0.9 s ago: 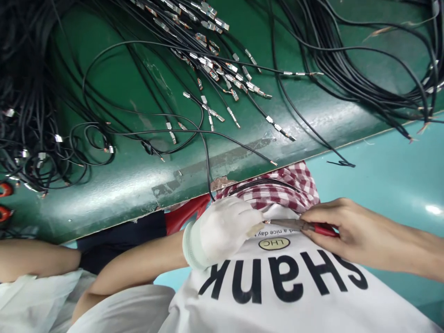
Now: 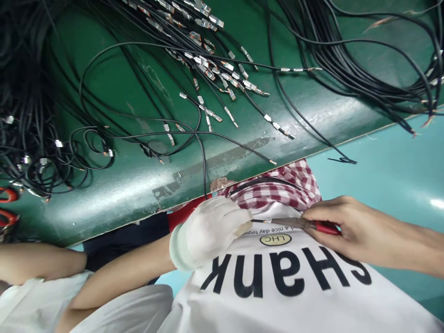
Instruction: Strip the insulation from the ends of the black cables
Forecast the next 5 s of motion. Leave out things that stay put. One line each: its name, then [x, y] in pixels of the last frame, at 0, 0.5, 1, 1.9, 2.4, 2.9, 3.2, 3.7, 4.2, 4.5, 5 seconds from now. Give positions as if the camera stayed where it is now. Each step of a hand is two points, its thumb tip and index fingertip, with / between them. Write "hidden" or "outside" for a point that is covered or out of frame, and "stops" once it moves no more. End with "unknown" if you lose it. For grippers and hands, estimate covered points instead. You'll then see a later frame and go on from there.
red-handled pliers: [310, 222] [315, 219] [319, 184] [327, 153] [317, 150] [305, 134] [301, 130] [303, 128] [304, 125] [311, 119] [312, 130]
black cable with metal terminal: [258, 220] [225, 205] [265, 181] [270, 167] [260, 155] [259, 150] [258, 151] [258, 148] [259, 148] [260, 147] [261, 155]
left hand: [248, 219]/[246, 226] [204, 206]/[210, 204] [260, 187]/[264, 189] [264, 174]/[264, 171] [272, 157]/[275, 156] [266, 155]/[266, 159] [263, 156]/[262, 159] [262, 153]/[261, 155] [262, 152]/[261, 160] [262, 153]/[261, 159] [262, 159]/[261, 168]

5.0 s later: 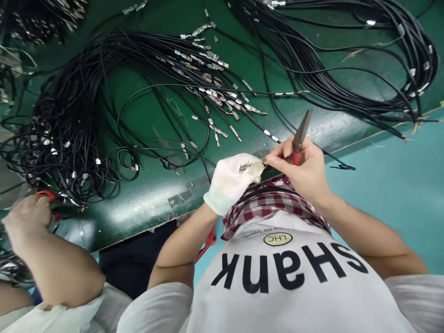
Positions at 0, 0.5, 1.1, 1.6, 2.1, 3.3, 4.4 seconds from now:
red-handled pliers: [299, 141] [316, 145] [319, 161] [342, 106] [346, 84] stops
black cable with metal terminal: [262, 164] [249, 168] [262, 183] [259, 196] [259, 196] hidden hidden
black cable with metal terminal: hidden hidden hidden [204, 209] [211, 212] [234, 158] [230, 160]
left hand: [261, 166]/[261, 174] [223, 177]/[224, 173] [224, 186]/[226, 179] [227, 208]/[222, 194] [219, 198]/[219, 197] [238, 208]/[241, 188] [86, 84]/[76, 88]
right hand: [269, 158]/[288, 156] [278, 161]/[301, 163] [292, 178]/[305, 174] [326, 123]/[329, 103] unknown

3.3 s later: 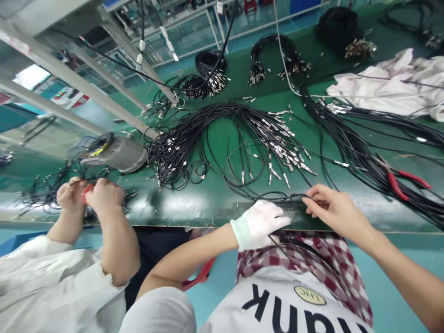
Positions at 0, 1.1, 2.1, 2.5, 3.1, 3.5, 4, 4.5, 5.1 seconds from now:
black cable with metal terminal: [288, 198] [285, 198] [300, 196] [287, 203] [287, 202] [301, 201] [299, 210] [300, 211] [300, 205]
left hand: [280, 241]/[287, 224] [218, 128]/[210, 127] [227, 170]/[235, 155] [250, 225]/[248, 225] [243, 215]/[245, 214] [296, 216]/[296, 214] [291, 207]/[294, 204] [295, 211]/[298, 208] [292, 206]/[294, 201]

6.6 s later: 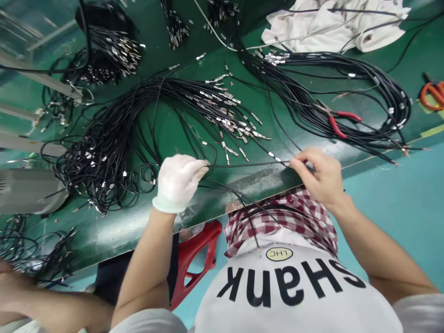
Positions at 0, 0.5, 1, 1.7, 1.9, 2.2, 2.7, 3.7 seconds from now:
red-handled pliers: [336, 118] [336, 118] [336, 114] [303, 194] [300, 197] [300, 197] [303, 199] [289, 196]
black cable with metal terminal: [246, 165] [269, 184] [268, 179] [272, 193] [270, 196] [269, 196] [272, 196] [268, 200]
left hand: [210, 170]/[210, 167] [268, 186]/[269, 173] [271, 182]/[275, 178] [268, 192]/[273, 194] [269, 195]/[271, 197] [269, 196]/[271, 197] [271, 197]/[274, 198] [266, 200]/[270, 204]
right hand: [291, 163]/[291, 168] [276, 184]/[280, 195] [331, 130]/[341, 107] [301, 205]/[295, 198] [299, 204]/[293, 196] [300, 201]/[292, 196] [306, 200]/[295, 195] [304, 195]/[294, 189]

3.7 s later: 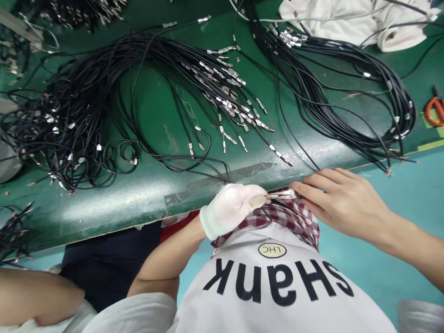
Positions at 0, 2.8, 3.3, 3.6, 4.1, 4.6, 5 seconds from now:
red-handled pliers: [288, 194] [309, 227] [312, 214] [314, 207] [317, 197] [329, 126] [328, 128]
black cable with metal terminal: [266, 196] [259, 218] [252, 199] [241, 187] [270, 188] [270, 184] [264, 182]
left hand: [265, 197]/[268, 201] [253, 219]/[253, 223] [235, 198]/[235, 200] [223, 182]/[226, 182] [270, 186]/[267, 186] [269, 185]/[270, 184] [266, 186]/[267, 186]
right hand: [305, 195]/[295, 188] [305, 236]/[314, 245] unknown

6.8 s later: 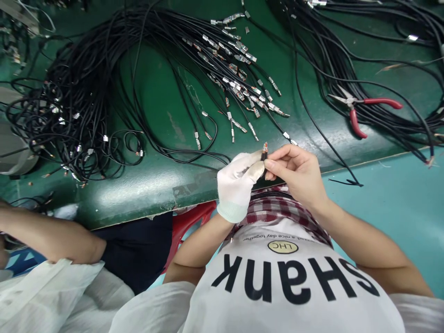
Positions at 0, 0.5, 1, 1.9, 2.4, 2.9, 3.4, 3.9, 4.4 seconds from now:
red-handled pliers: [358, 108] [358, 108] [363, 103] [327, 192] [327, 194] [328, 200] [332, 193] [336, 173] [376, 95]
black cable with metal terminal: [263, 156] [263, 157] [279, 166] [283, 188] [281, 189] [281, 197] [274, 189] [271, 163] [279, 166]
left hand: [264, 164]/[266, 153] [266, 163]/[267, 156] [287, 168]/[289, 163] [282, 186]/[284, 196] [283, 187]/[282, 196] [278, 196]/[279, 201] [262, 187]/[261, 191] [253, 168]/[255, 162] [285, 170]/[288, 170]
right hand: [265, 166]/[271, 162] [276, 171]/[277, 162] [364, 129]/[386, 95] [333, 200]/[321, 183] [330, 200]/[319, 187] [331, 212]/[322, 204] [333, 205]/[326, 198] [334, 184]/[329, 178] [365, 116]/[387, 84]

